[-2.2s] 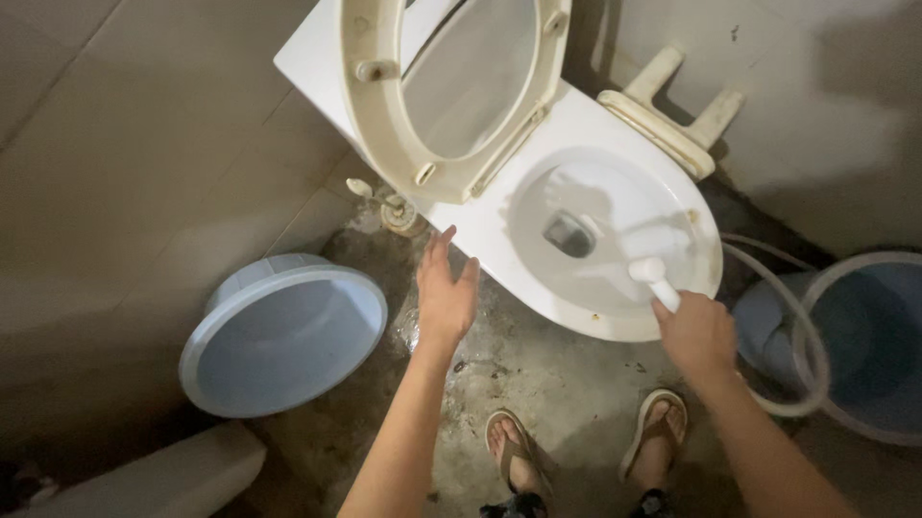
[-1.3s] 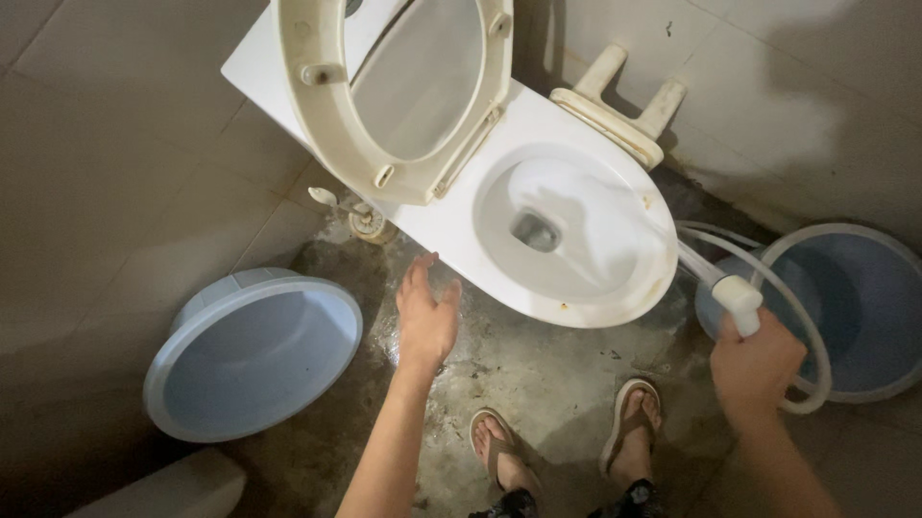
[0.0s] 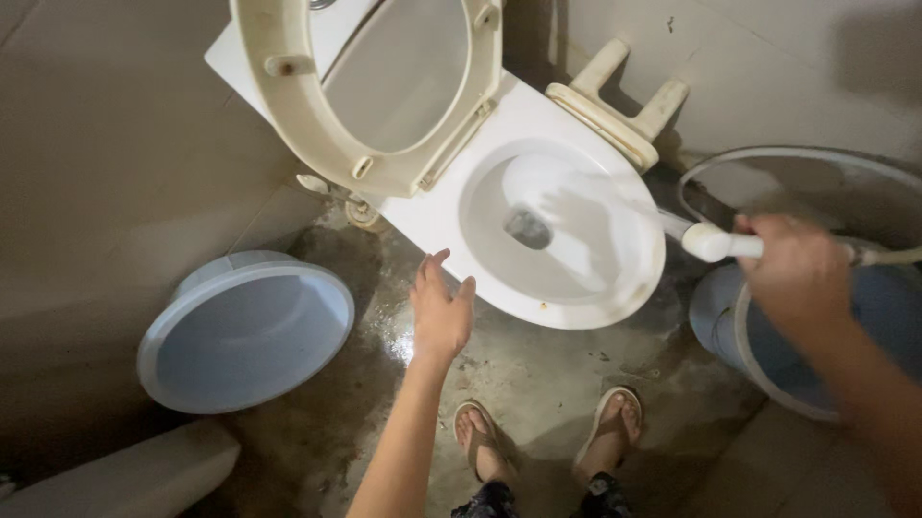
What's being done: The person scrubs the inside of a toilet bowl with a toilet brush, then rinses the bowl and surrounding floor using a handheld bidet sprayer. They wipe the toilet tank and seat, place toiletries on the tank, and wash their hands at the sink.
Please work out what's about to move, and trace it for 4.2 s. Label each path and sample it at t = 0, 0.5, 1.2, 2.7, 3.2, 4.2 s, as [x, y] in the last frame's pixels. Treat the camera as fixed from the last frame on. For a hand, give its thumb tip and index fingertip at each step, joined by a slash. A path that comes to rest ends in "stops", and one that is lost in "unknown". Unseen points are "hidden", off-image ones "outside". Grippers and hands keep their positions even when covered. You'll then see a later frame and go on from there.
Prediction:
white handheld bidet sprayer: [723, 245] [742, 277] [628, 293] [667, 286] [664, 300] [678, 263]
left hand: [470, 284]/[441, 253] [467, 283]/[439, 252] [468, 284]/[440, 253] [465, 296]/[438, 259] [459, 297]/[429, 265] [500, 313]/[465, 285]
right hand: [738, 240]/[754, 240] [762, 280]/[776, 276] [647, 280]/[652, 275] [659, 296]/[676, 278] [672, 309]/[685, 304] [660, 267]/[667, 271]

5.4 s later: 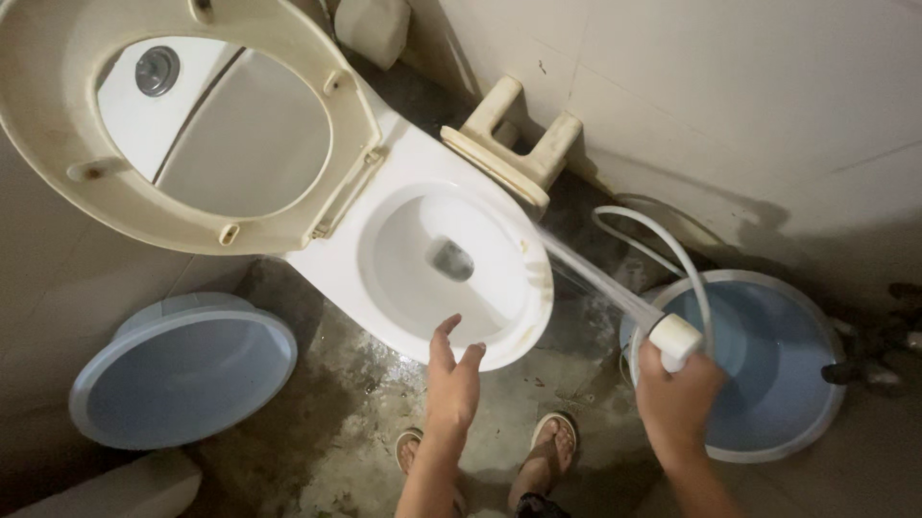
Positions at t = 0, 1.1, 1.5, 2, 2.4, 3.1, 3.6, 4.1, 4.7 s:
white handheld bidet sprayer: [674, 347] [720, 440] [745, 486] [739, 512] outside outside outside outside outside
left hand: [481, 345]/[455, 318] [464, 406]/[447, 369] [443, 427]/[430, 384] [432, 460]/[420, 418] [428, 479]/[417, 435] [387, 472]/[370, 424] [332, 490]/[313, 441] [302, 508]/[286, 455] outside/[240, 493]
right hand: [650, 342]/[647, 353] [692, 433]/[692, 443] [716, 475]/[712, 491] [717, 503]/outside [705, 514]/outside outside [609, 517]/outside outside outside

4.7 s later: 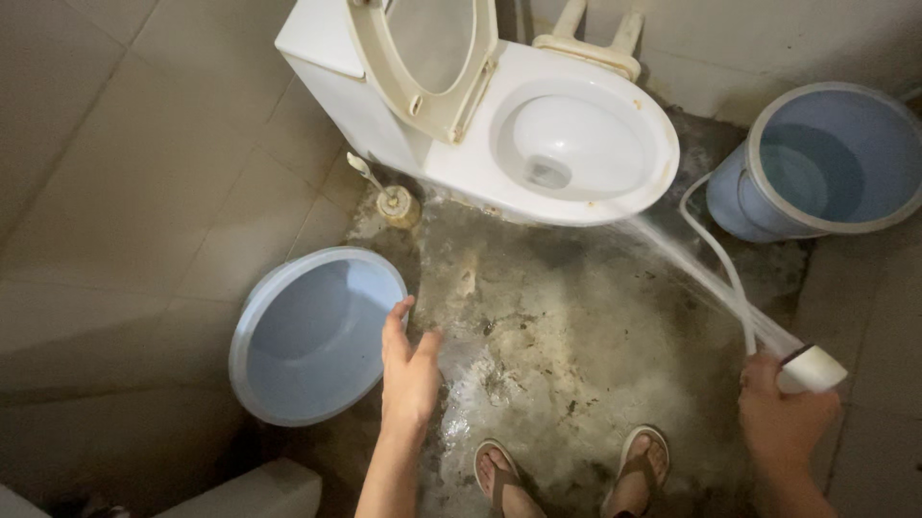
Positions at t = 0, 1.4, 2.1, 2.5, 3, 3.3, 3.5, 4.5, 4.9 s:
white handheld bidet sprayer: [805, 374] [891, 356] outside outside outside outside outside outside outside
left hand: [435, 332]/[406, 300] [441, 294]/[399, 268] [356, 141]/[247, 106] [332, 146]/[228, 92] [327, 160]/[225, 102] [307, 187]/[209, 135] [303, 173]/[200, 116] [369, 141]/[275, 84] [386, 131]/[294, 77]
right hand: [758, 360]/[752, 368] [764, 299]/[760, 311] outside outside outside outside outside outside outside

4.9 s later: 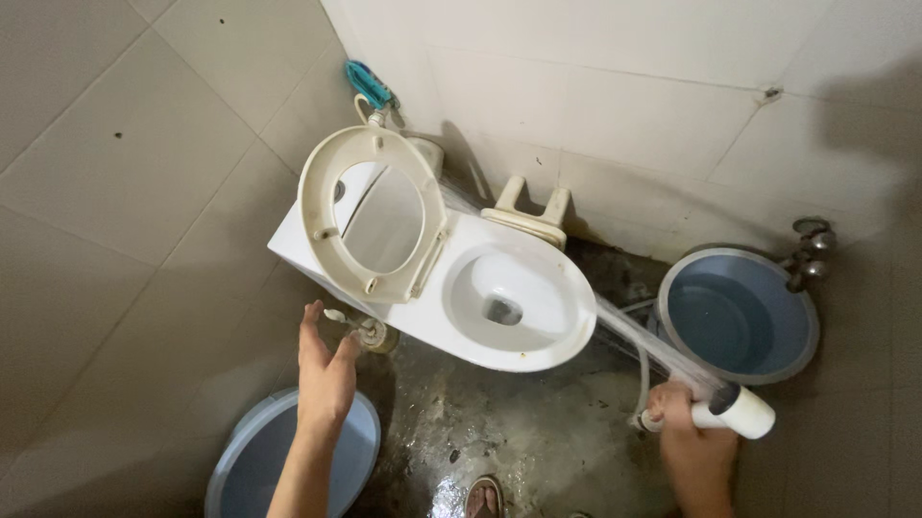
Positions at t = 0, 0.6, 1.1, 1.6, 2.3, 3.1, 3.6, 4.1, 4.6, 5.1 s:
white handheld bidet sprayer: [735, 413] [657, 390] [609, 337] [587, 326] [649, 304] [737, 317] [766, 332] [706, 317] [674, 331] [689, 346]
cream toilet seat: [373, 216] [373, 216] [358, 206] [373, 190] [380, 191] [436, 173] [458, 192] [523, 244] [518, 283] [520, 290]
left hand: [353, 335]/[311, 302] [324, 307]/[285, 280] [323, 261]/[300, 223] [327, 210]/[296, 194] [329, 210]/[321, 205] [405, 208]/[399, 193] [442, 244]/[436, 200] [541, 307]/[539, 264] [555, 341]/[553, 312] [567, 351]/[555, 319]
right hand: [667, 391]/[661, 396] [622, 388]/[625, 390] [585, 344]/[589, 348] [580, 334]/[590, 336] [628, 303]/[634, 322] [717, 320]/[714, 338] [735, 330]/[726, 349] [686, 318]/[687, 337] [666, 336]/[669, 350] [678, 348]/[680, 366]

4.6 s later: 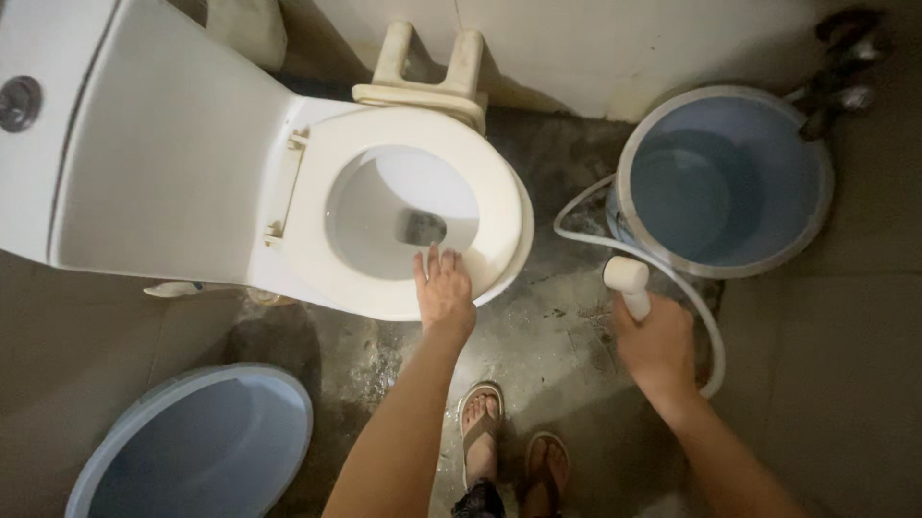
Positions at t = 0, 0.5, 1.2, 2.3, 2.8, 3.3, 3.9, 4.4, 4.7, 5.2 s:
white handheld bidet sprayer: [631, 285] [653, 293] [680, 318] [669, 375] [629, 406] [589, 485] [544, 482] [525, 470] [551, 466] [657, 452]
cream toilet seat: [402, 211] [412, 215] [356, 221] stops
left hand: [461, 298]/[455, 253] [484, 300]/[465, 255] [423, 273]/[362, 242] [385, 352]/[302, 326] [273, 384]/[197, 360] [129, 464]/[56, 427] [87, 506]/[19, 457] [104, 517]/[47, 467] [115, 514]/[58, 465] [114, 509]/[57, 464]
right hand: [617, 296]/[622, 314] [637, 300]/[639, 323] [652, 320]/[646, 339] [627, 360]/[614, 381] [580, 386]/[564, 411] [540, 446]/[524, 466] [502, 466]/[501, 466] [503, 472]/[510, 476] [533, 475]/[542, 478] [636, 451]/[643, 481]

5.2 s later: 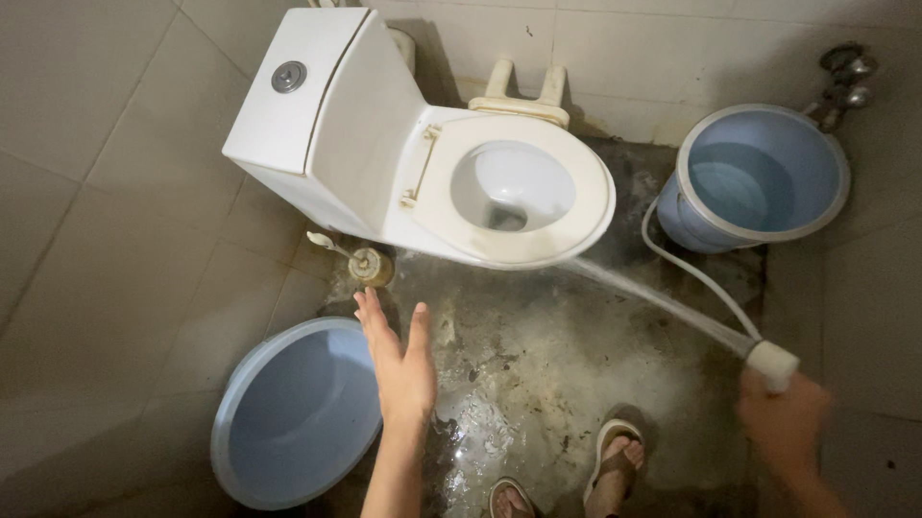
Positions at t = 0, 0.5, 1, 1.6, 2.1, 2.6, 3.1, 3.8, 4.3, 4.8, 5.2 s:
white handheld bidet sprayer: [774, 368] [817, 367] [719, 386] [722, 401] [731, 423] [739, 363] [745, 292] [709, 262] [692, 281] [706, 214] [748, 136]
left hand: [422, 306]/[365, 289] [419, 303]/[362, 288] [416, 304]/[357, 290] [412, 301]/[352, 289] [412, 304]/[344, 293] [350, 315]/[261, 309] [224, 350]/[138, 324] [225, 320]/[128, 301] [180, 320]/[68, 303] [15, 342]/outside [22, 285]/outside
right hand: [754, 370]/[763, 396] [786, 378]/[797, 397] [703, 390]/[711, 397] [688, 386]/[694, 394] [679, 377]/[686, 379] [681, 334]/[679, 330] [703, 300]/[707, 306] [683, 264]/[686, 264] [669, 283]/[670, 285] [666, 221]/[663, 236] [700, 142]/[695, 163]

